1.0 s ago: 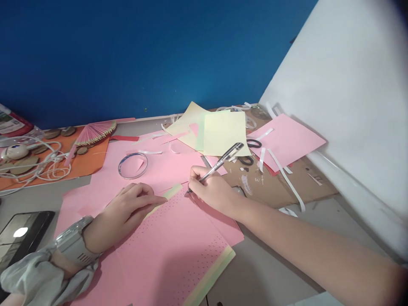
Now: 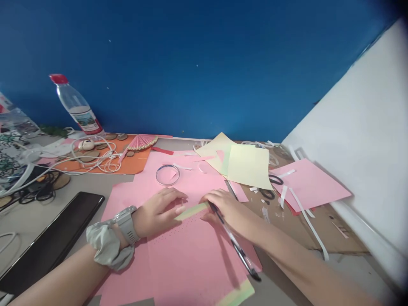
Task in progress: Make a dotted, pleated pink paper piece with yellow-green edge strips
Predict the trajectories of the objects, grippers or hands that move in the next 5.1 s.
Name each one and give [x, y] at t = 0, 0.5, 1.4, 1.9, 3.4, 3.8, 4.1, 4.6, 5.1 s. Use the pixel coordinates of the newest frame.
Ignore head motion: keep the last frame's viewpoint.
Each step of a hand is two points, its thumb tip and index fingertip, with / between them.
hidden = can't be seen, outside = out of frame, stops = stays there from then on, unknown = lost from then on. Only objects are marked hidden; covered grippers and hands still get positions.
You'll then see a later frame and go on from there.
dotted pink paper with yellow-green edge strips: [201, 258] [214, 224] [201, 195] [214, 194] [214, 183] [212, 179] [214, 187] [218, 199] [222, 216]
black and clear pen: [234, 241] [297, 228] [258, 215] hidden hidden hidden hidden hidden [244, 190]
left hand: [184, 209]/[189, 201] [181, 201]/[173, 207] [171, 185]/[169, 194] [178, 186]/[176, 197] [205, 213]/[204, 231] [203, 208]/[202, 235] [194, 196]/[195, 205] [192, 195]/[197, 195] unknown
right hand: [202, 214]/[202, 210] [241, 188]/[245, 197] [260, 194]/[241, 186] [253, 193]/[239, 177] [233, 215]/[234, 233] [239, 196]/[230, 220] [239, 195]/[233, 205] [241, 192]/[237, 200] [248, 199]/[255, 209]

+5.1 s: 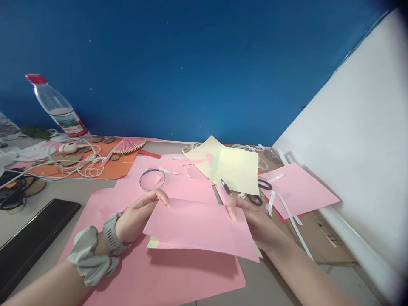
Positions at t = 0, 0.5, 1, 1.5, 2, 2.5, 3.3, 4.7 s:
dotted pink paper with yellow-green edge strips: [201, 225] [201, 212] [203, 227] [211, 257] [210, 234] [213, 251] [218, 252] [219, 256]
right hand: [229, 206]/[236, 217] [223, 202]/[214, 205] [229, 204]/[234, 214] [229, 229]/[207, 222] [215, 213]/[209, 207] [216, 203]/[227, 217] [218, 200]/[228, 214] [224, 196]/[237, 213]

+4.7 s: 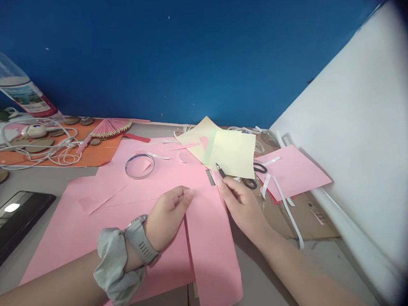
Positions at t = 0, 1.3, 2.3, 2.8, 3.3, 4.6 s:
dotted pink paper with yellow-green edge strips: [212, 242] [195, 212] [188, 180] [185, 181] [192, 185] [204, 229]
left hand: [194, 189]/[191, 205] [178, 168]/[175, 181] [177, 170]/[184, 171] [178, 172]/[186, 177] [182, 176]/[185, 182] [201, 196]/[206, 205]
right hand: [219, 181]/[233, 198] [207, 195]/[224, 208] [209, 191]/[220, 203] [205, 194]/[220, 207] [209, 190]/[223, 206] [219, 190]/[221, 214]

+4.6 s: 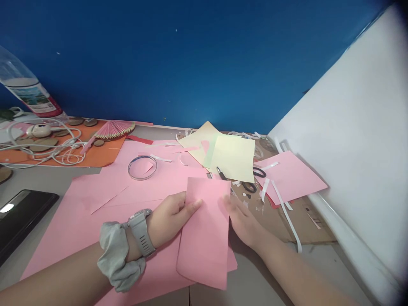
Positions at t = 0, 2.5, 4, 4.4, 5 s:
dotted pink paper with yellow-green edge strips: [206, 231] [181, 182] [183, 186] [184, 184] [179, 176]
left hand: [203, 199]/[207, 209] [175, 177]/[178, 175] [173, 174]/[180, 177] [197, 189]/[198, 195] [183, 182]/[189, 186]
right hand: [220, 193]/[222, 218] [256, 231]/[234, 219] [222, 222]/[220, 215] [218, 194]/[219, 207] [197, 215]/[208, 175]

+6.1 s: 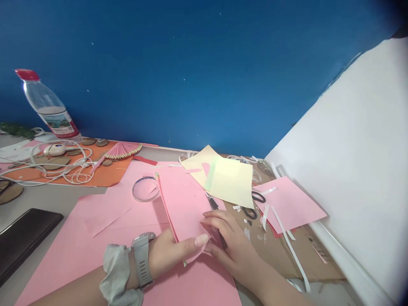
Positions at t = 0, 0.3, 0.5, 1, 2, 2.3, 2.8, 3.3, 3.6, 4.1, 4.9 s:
dotted pink paper with yellow-green edge strips: [184, 208] [191, 213] [202, 198] [192, 212] [205, 246] [198, 236] [188, 216] [206, 203] [212, 199] [214, 207] [198, 221]
left hand: [206, 233]/[210, 252] [207, 243]/[212, 237] [199, 226]/[206, 219] [188, 210]/[194, 208] [206, 230]/[215, 226] [182, 200]/[187, 212] [178, 199]/[180, 188] [194, 213]/[196, 215] [190, 209]/[191, 204] [179, 193]/[174, 177] [175, 213]/[173, 206]
right hand: [206, 245]/[202, 224] [219, 227]/[214, 229] [230, 217]/[227, 225] [240, 226]/[222, 211] [217, 230]/[223, 247] [217, 237]/[214, 241] [211, 242]/[200, 213] [233, 211]/[222, 210] [239, 206]/[232, 214] [238, 202]/[229, 200] [223, 212]/[216, 206]

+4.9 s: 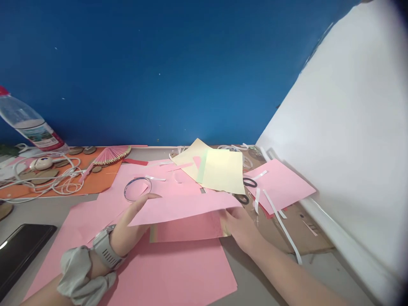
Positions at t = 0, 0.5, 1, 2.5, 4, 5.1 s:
dotted pink paper with yellow-green edge strips: [188, 214] [179, 204] [174, 207] [162, 233] [163, 230] [164, 230]
left hand: [163, 210]/[162, 204] [153, 195]/[156, 207] unknown
right hand: [211, 202]/[206, 197] [223, 221]/[226, 181] [203, 227]/[189, 226] [197, 226]/[205, 238] [197, 223]/[200, 226] [198, 222]/[190, 215]

